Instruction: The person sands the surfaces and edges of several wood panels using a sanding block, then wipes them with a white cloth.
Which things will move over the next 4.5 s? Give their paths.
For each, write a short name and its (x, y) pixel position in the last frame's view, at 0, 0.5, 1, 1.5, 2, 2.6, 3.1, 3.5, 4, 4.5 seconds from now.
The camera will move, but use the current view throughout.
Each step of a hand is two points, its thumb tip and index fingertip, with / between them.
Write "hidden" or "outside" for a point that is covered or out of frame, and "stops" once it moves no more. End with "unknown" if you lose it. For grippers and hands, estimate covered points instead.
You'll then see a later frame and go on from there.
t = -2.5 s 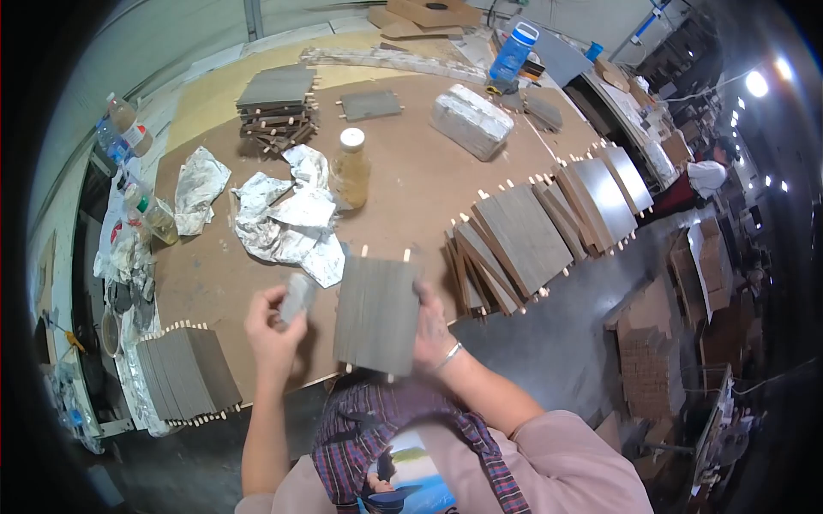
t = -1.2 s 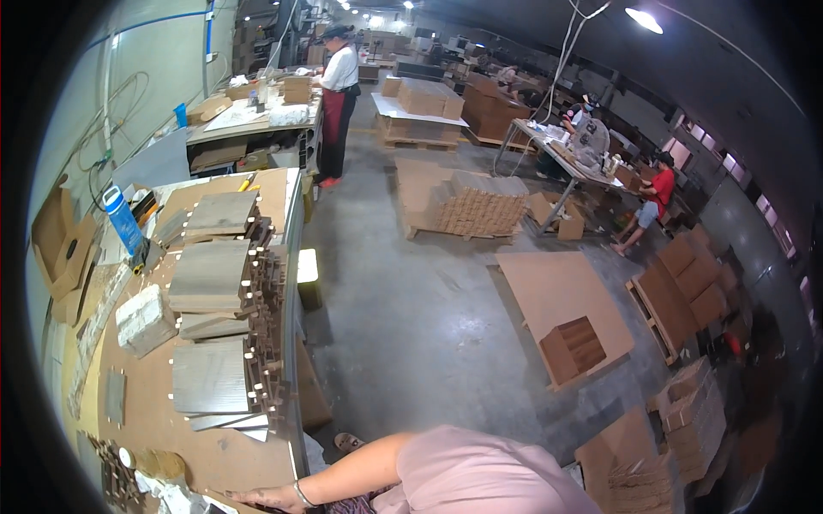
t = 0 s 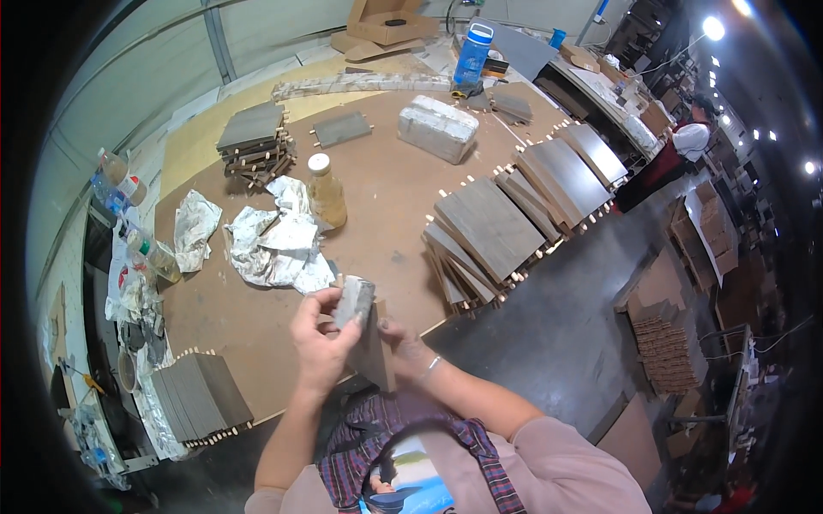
gray sanding block: (354, 302) (356, 368) (293, 309) (399, 373) (396, 367) (371, 377) (368, 373) (333, 384) (286, 436) (264, 461)
gray wood panel with dowels: (373, 347) (388, 313) (375, 338) (381, 304) (380, 306) (391, 297) (378, 300) (471, 190) (496, 226) (496, 226)
left hand: (356, 320)/(341, 295) (350, 384)/(343, 357) (292, 328)/(281, 309) (385, 388)/(391, 363) (378, 385)/(394, 364) (357, 392)/(364, 360) (357, 390)/(357, 359) (330, 403)/(322, 371) (294, 452)/(270, 424) (276, 478)/(248, 453)
right hand: (378, 319)/(349, 311) (422, 282)/(366, 276) (403, 277)/(337, 299) (418, 256)/(358, 264) (413, 263)/(375, 264) (383, 258)/(405, 234) (370, 257)/(399, 231) (445, 212)/(482, 152) (250, 369)/(271, 359) (240, 382)/(248, 379)

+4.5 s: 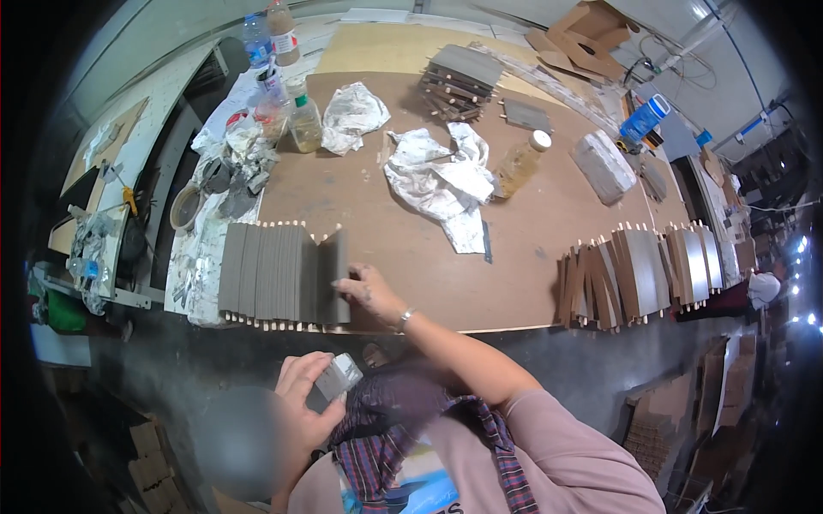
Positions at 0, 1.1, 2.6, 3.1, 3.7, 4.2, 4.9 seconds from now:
gray sanding block: (338, 377) (534, 338) (486, 279) (518, 318) (472, 256) (503, 318) (516, 270)
gray wood panel with dowels: (334, 276) (514, 284) (508, 302) (517, 302) (510, 310) (508, 320) (520, 313)
left hand: (337, 400)/(328, 361) (517, 351)/(543, 321) (466, 296)/(488, 260) (504, 338)/(519, 299) (466, 271)/(467, 238) (485, 333)/(510, 301) (516, 289)/(510, 251)
right hand: (334, 282)/(340, 284) (533, 278)/(500, 270) (530, 294)/(506, 287) (525, 284)/(502, 269) (527, 286)/(488, 280) (546, 298)/(509, 287) (522, 310)/(525, 283)

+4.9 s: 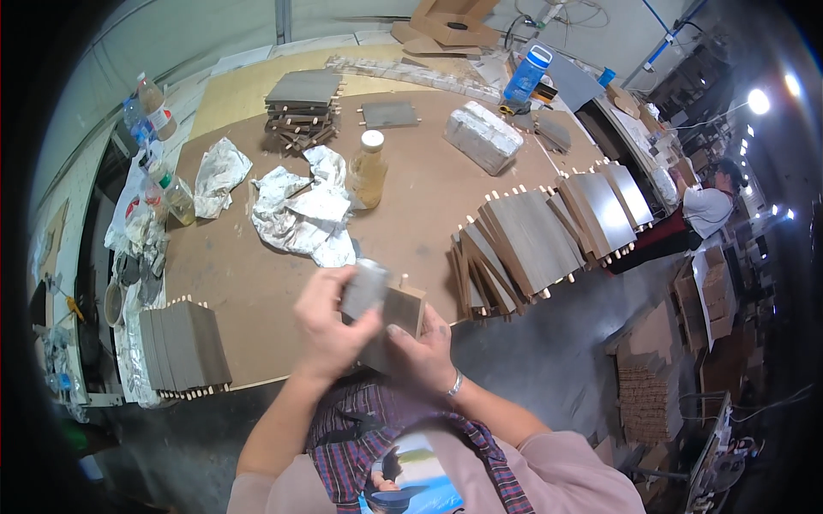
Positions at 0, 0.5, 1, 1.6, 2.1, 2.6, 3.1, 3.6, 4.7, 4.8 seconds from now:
gray sanding block: (365, 290) (309, 321) (264, 398) (245, 395) (360, 334) (404, 301) (372, 360) (361, 322) (400, 309) (393, 306)
gray wood panel with dowels: (396, 329) (546, 205) (539, 236) stops
gray wood panel with dowels: hidden hidden (206, 345) (263, 330) (388, 311) (392, 336) (396, 308) (412, 304) (417, 352) (417, 351)
left hand: (372, 309)/(353, 273) (311, 333)/(302, 307) (276, 412)/(248, 386) (251, 409)/(230, 382) (356, 354)/(356, 316) (388, 314)/(402, 280) (355, 369)/(371, 334) (355, 347)/(356, 299) (393, 320)/(382, 283) (388, 318)/(378, 284)
right hand: (391, 328)/(392, 297) (543, 220)/(548, 175) (226, 356)/(249, 344) (293, 324)/(279, 318) (427, 294)/(383, 288) (406, 300)/(371, 299) (410, 307)/(383, 293) (410, 301)/(383, 283) (435, 330)/(394, 327) (436, 332)/(395, 327)

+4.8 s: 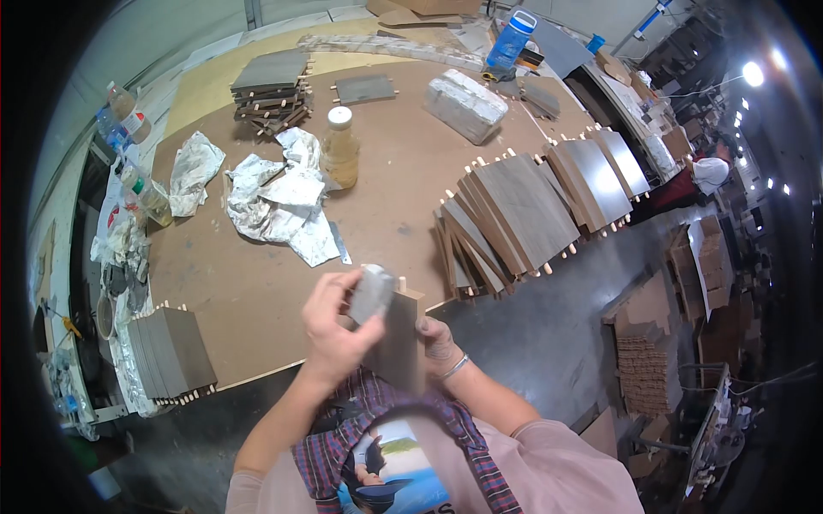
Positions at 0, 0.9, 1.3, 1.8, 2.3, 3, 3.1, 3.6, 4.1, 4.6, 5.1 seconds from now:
gray sanding block: (370, 294) (347, 338) (293, 297) (315, 326) (306, 339) (239, 431) (234, 443) (233, 387) (241, 309) hidden hidden
gray wood panel with dowels: (397, 342) (388, 307) (383, 292) (428, 285) (536, 190) (544, 204) stops
gray wood panel with dowels: hidden hidden hidden hidden hidden (193, 343) (193, 342) (265, 341) (311, 355) (346, 311) (369, 320)
left hand: (366, 308)/(353, 272) (332, 349)/(339, 311) (286, 302)/(289, 272) (303, 337)/(320, 298) (295, 348)/(310, 314) (236, 446)/(231, 407) (233, 456)/(226, 419) (238, 406)/(229, 372) (242, 326)/(236, 292) (293, 311)/(290, 276) (351, 324)/(351, 285)
right hand: (419, 318)/(377, 314) (405, 272)/(378, 258) (419, 250)/(380, 252) (471, 264)/(424, 201) (512, 195)/(536, 173) (189, 373)/(214, 365) (187, 367)/(211, 364) (290, 356)/(272, 331) (345, 370)/(324, 328) (374, 265)/(326, 273) (360, 259)/(326, 261)

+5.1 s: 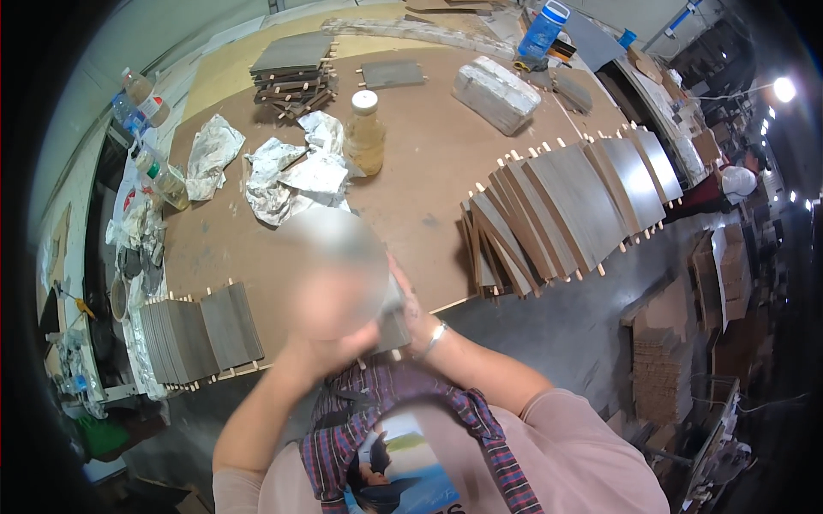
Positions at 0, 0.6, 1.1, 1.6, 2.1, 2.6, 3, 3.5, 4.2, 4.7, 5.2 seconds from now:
gray sanding block: hidden (389, 347) (353, 274) (314, 255) (295, 278) (352, 307) (353, 295) (312, 254) (201, 291) (116, 271) (125, 258)
gray wood panel with dowels: (388, 315) (389, 261) (393, 280) (396, 283) (400, 262) (361, 278) (381, 306) (382, 310) (382, 305) (305, 339) (304, 341)
left hand: (369, 321)/(371, 281) (374, 362)/(388, 324) (355, 289)/(346, 250) (322, 272)/(313, 244) (303, 291)/(291, 265) (343, 316)/(351, 283) (351, 304)/(354, 273) (302, 256)/(311, 245) (197, 303)/(189, 288) (118, 277)/(111, 266) (126, 266)/(120, 257)
right hand: (382, 251)/(346, 252) (423, 223)/(380, 226) (407, 292)/(375, 267) (435, 271)/(385, 257) (440, 237)/(399, 230) (375, 280)/(360, 266) (406, 302)/(366, 285) (418, 312)/(372, 285) (411, 277)/(357, 269) (311, 322)/(287, 301) (307, 325)/(296, 308)

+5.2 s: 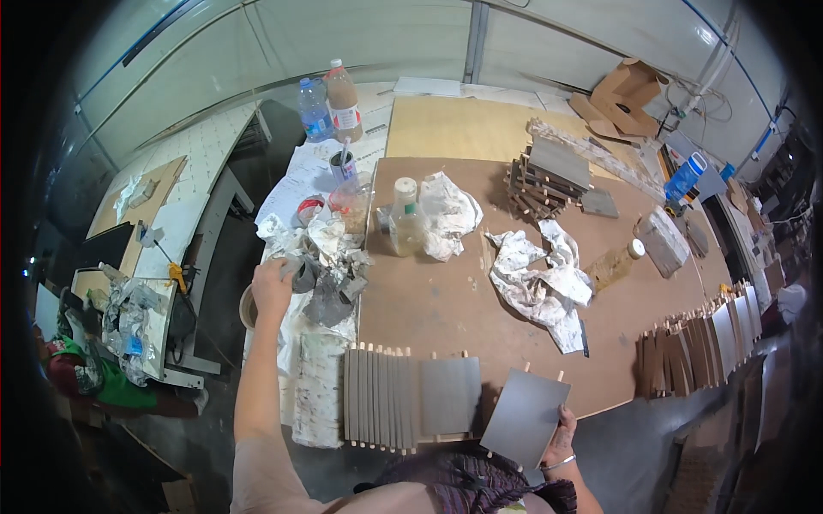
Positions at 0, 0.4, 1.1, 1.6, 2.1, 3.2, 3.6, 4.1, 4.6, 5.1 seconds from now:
gray sanding block: (291, 266) (356, 293) (597, 388) (537, 337) (578, 398) (450, 390) (480, 386) (581, 432) (577, 375) (567, 346)
gray wood panel with dowels: (525, 418) (532, 395) (577, 398) (585, 395) (604, 371) (618, 369) stops
gray wood panels with dowels: (450, 396) (450, 396) (450, 396) (450, 396) (450, 396) (449, 397) (512, 390) (569, 381) (563, 409) (579, 385)
left hand: (289, 275)/(284, 262) (328, 282)/(350, 280) (584, 396)/(595, 375) (537, 351)/(540, 330) (565, 413)/(581, 395) (448, 397)/(443, 380) (472, 386)/(472, 369) (562, 437)/(580, 417) (562, 386)/(576, 365) (567, 361)/(566, 337)
right hand: (563, 406)/(533, 390) (565, 405)/(534, 371) (581, 419)/(557, 382) (609, 389)/(577, 371) (630, 356)/(607, 339) (471, 400)/(476, 385) (519, 383)/(499, 379) (587, 368)/(553, 356) (572, 372)/(536, 370) (592, 382)/(556, 358)

